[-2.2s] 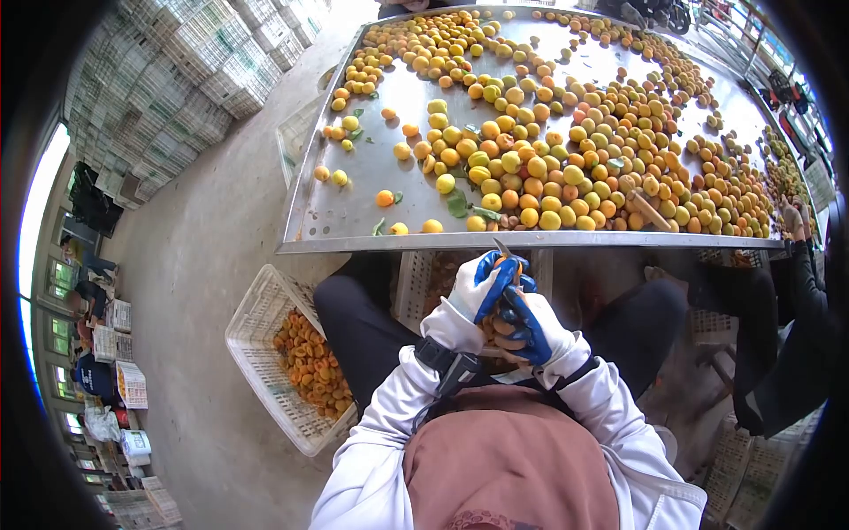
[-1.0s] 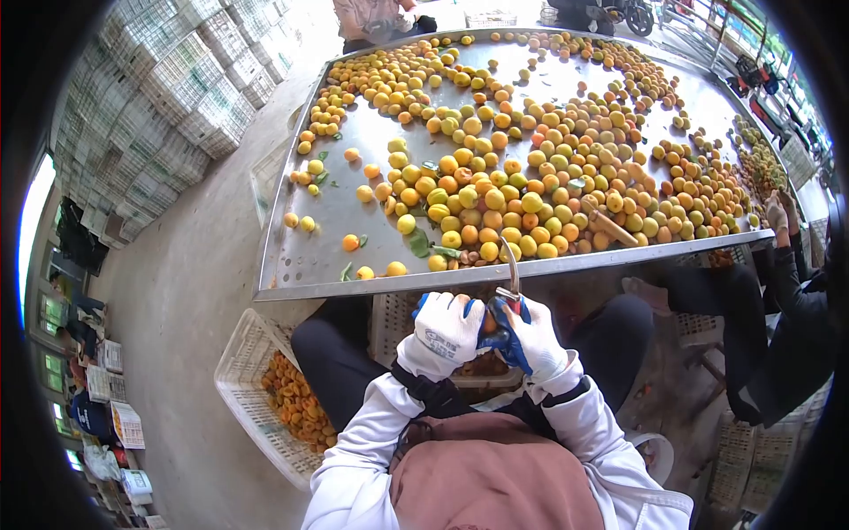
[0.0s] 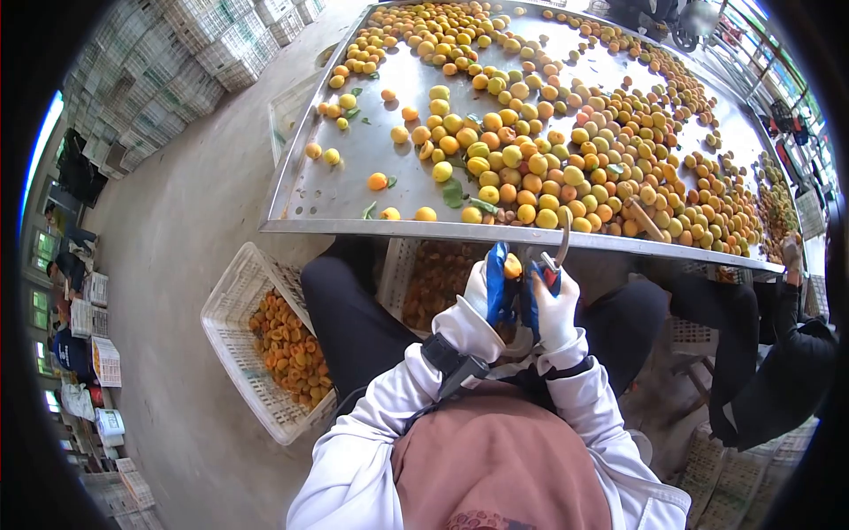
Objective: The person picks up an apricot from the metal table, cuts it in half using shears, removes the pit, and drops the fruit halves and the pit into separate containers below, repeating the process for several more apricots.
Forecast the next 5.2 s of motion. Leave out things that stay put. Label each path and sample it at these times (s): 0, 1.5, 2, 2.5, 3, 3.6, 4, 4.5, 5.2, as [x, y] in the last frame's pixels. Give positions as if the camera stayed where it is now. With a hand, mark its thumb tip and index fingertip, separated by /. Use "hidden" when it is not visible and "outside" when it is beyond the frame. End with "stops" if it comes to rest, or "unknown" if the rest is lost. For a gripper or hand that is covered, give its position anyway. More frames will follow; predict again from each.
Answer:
curved-blade cutter with red handle: [553, 262] [445, 251] [646, 243] [655, 248] [715, 326] [651, 480] [728, 262] [662, 231] [636, 231]
orange apricot: hidden hidden [511, 131] [531, 123] [707, 314] hidden hidden hidden hidden
left hand: [496, 252]/[514, 263] [441, 201]/[425, 189] [508, 130]/[506, 120] [530, 142]/[537, 115] [675, 323]/[716, 290] [558, 261]/[571, 232] [580, 161]/[585, 141] [597, 164]/[604, 155] [610, 132]/[610, 123]
right hand: [529, 271]/[531, 266] [426, 264]/[418, 250] [633, 241]/[620, 243] [653, 242]/[638, 229] [725, 330]/[713, 300] [651, 472]/[645, 472] [734, 273]/[716, 254] [655, 231]/[644, 224] [628, 239]/[622, 229]

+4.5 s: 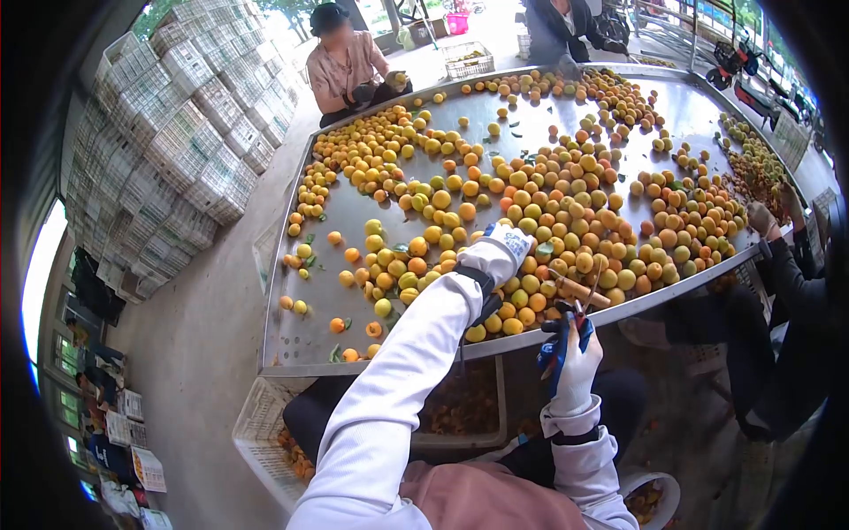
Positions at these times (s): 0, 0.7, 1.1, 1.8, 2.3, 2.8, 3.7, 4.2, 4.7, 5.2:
curved-blade cutter with red handle: [580, 315] [550, 326] [476, 364] [435, 390] [434, 383] [440, 390] [406, 350] [458, 323] [549, 306] [488, 321]
yellow-orange apricot: hidden [489, 237] [406, 331] [403, 377] [415, 374] [409, 379] [283, 392] hidden hidden hidden
left hand: [518, 256]/[525, 242] [492, 243]/[497, 227] [392, 340]/[405, 311] [403, 392]/[388, 348] [422, 380]/[421, 366] [404, 381]/[419, 373] [288, 395]/[293, 385] [292, 372]/[274, 349] [471, 215]/[469, 196] [431, 276]/[438, 244]
right hand: [569, 321]/[560, 314] [541, 339]/[536, 329] [470, 377]/[467, 375] [433, 408]/[431, 401] [431, 400]/[427, 390] [431, 397]/[424, 395] [392, 366]/[395, 356] [444, 337]/[448, 333] [531, 319]/[525, 305] [481, 336]/[481, 325]

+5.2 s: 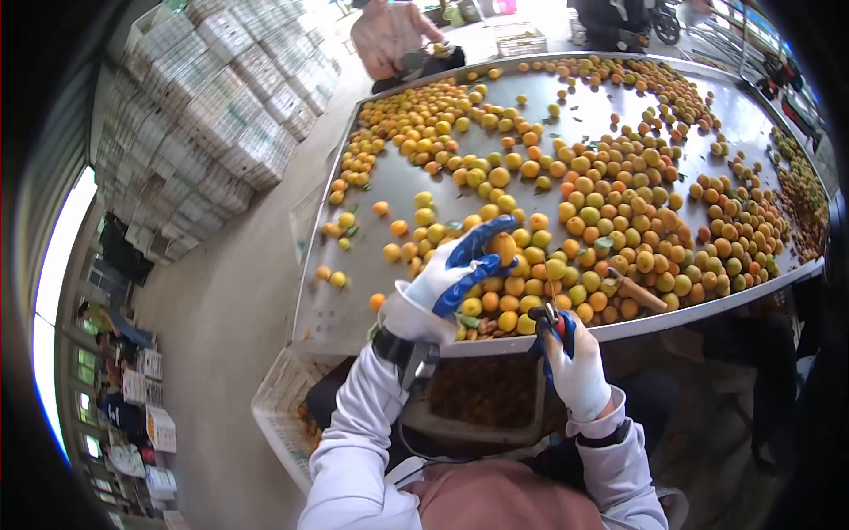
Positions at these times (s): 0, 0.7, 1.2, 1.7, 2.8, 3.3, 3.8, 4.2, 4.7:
curved-blade cutter with red handle: [554, 317] [466, 406] [485, 394] [495, 388] [471, 376] [489, 366] [385, 393] [497, 378] [545, 367]
yellow-orange apricot: [501, 248] [415, 374] [457, 388] [470, 382] [455, 403] [461, 384] [375, 401] hidden hidden
left hand: [499, 260]/[507, 225] [418, 394]/[396, 325] [445, 396]/[461, 364] [466, 392]/[477, 367] [467, 414]/[457, 385] [412, 322]/[420, 321] [373, 408]/[377, 381] [289, 414]/[280, 404] [475, 229]/[456, 219]
right hand: [546, 333]/[546, 319] [462, 421]/[455, 415] [474, 407]/[465, 397] [483, 403]/[477, 395] [463, 389]/[461, 386] [463, 380]/[459, 368] [387, 406]/[384, 379] [482, 389]/[481, 383] [529, 379]/[531, 365]

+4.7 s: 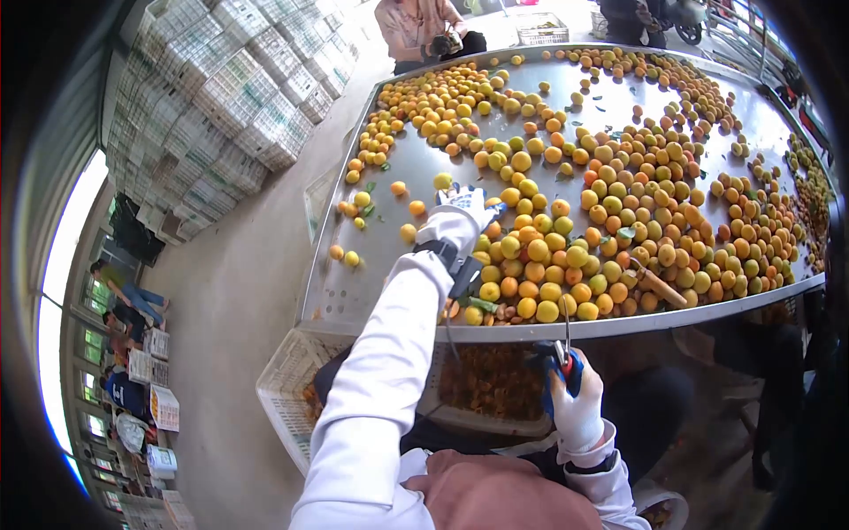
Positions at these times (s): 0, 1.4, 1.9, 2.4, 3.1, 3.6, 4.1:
curved-blade cutter with red handle: [566, 356] [478, 378] [485, 377] [527, 368] [495, 366] [506, 326] [387, 358]
orange apricot: hidden [449, 365] [468, 364] [455, 366] [476, 393] [432, 313] [346, 372]
left hand: [497, 211]/[477, 200] [449, 381]/[442, 332] [479, 366]/[482, 355] [462, 371]/[468, 350] [471, 388]/[480, 373] [442, 316]/[438, 301] [348, 374]/[344, 351]
right hand: [549, 368]/[552, 354] [469, 394]/[467, 388] [476, 396]/[466, 393] [503, 387]/[502, 374] [486, 380]/[479, 393] [487, 336]/[483, 345] [382, 379]/[381, 344]

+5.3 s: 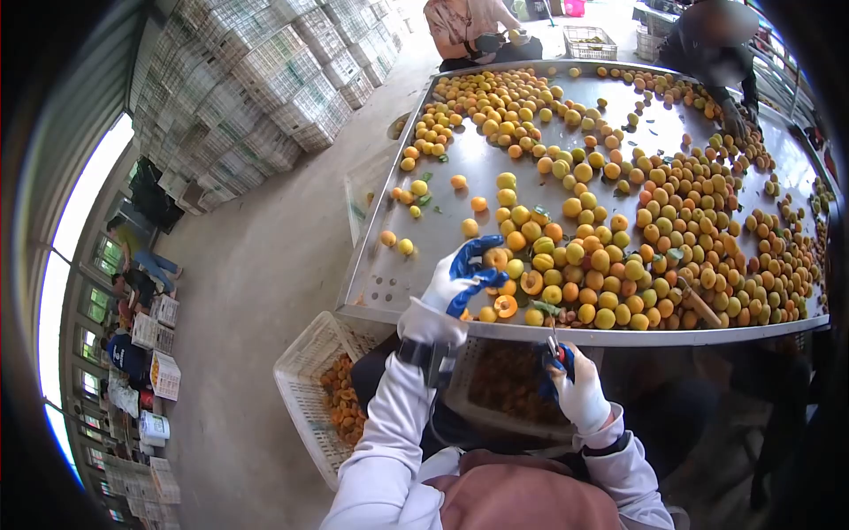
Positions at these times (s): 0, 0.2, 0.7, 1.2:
curved-blade cutter with red handle: [556, 348] [537, 360] [529, 396] [544, 381]
pale orange apricot: [495, 260] [489, 311] [494, 363] [528, 363]
left hand: [494, 270]/[496, 242] [482, 325]/[489, 291] [491, 384]/[495, 339] [517, 369]/[536, 351]
right hand: [550, 366]/[548, 355] [529, 376]/[527, 367] [518, 410]/[516, 407] [537, 394]/[531, 382]

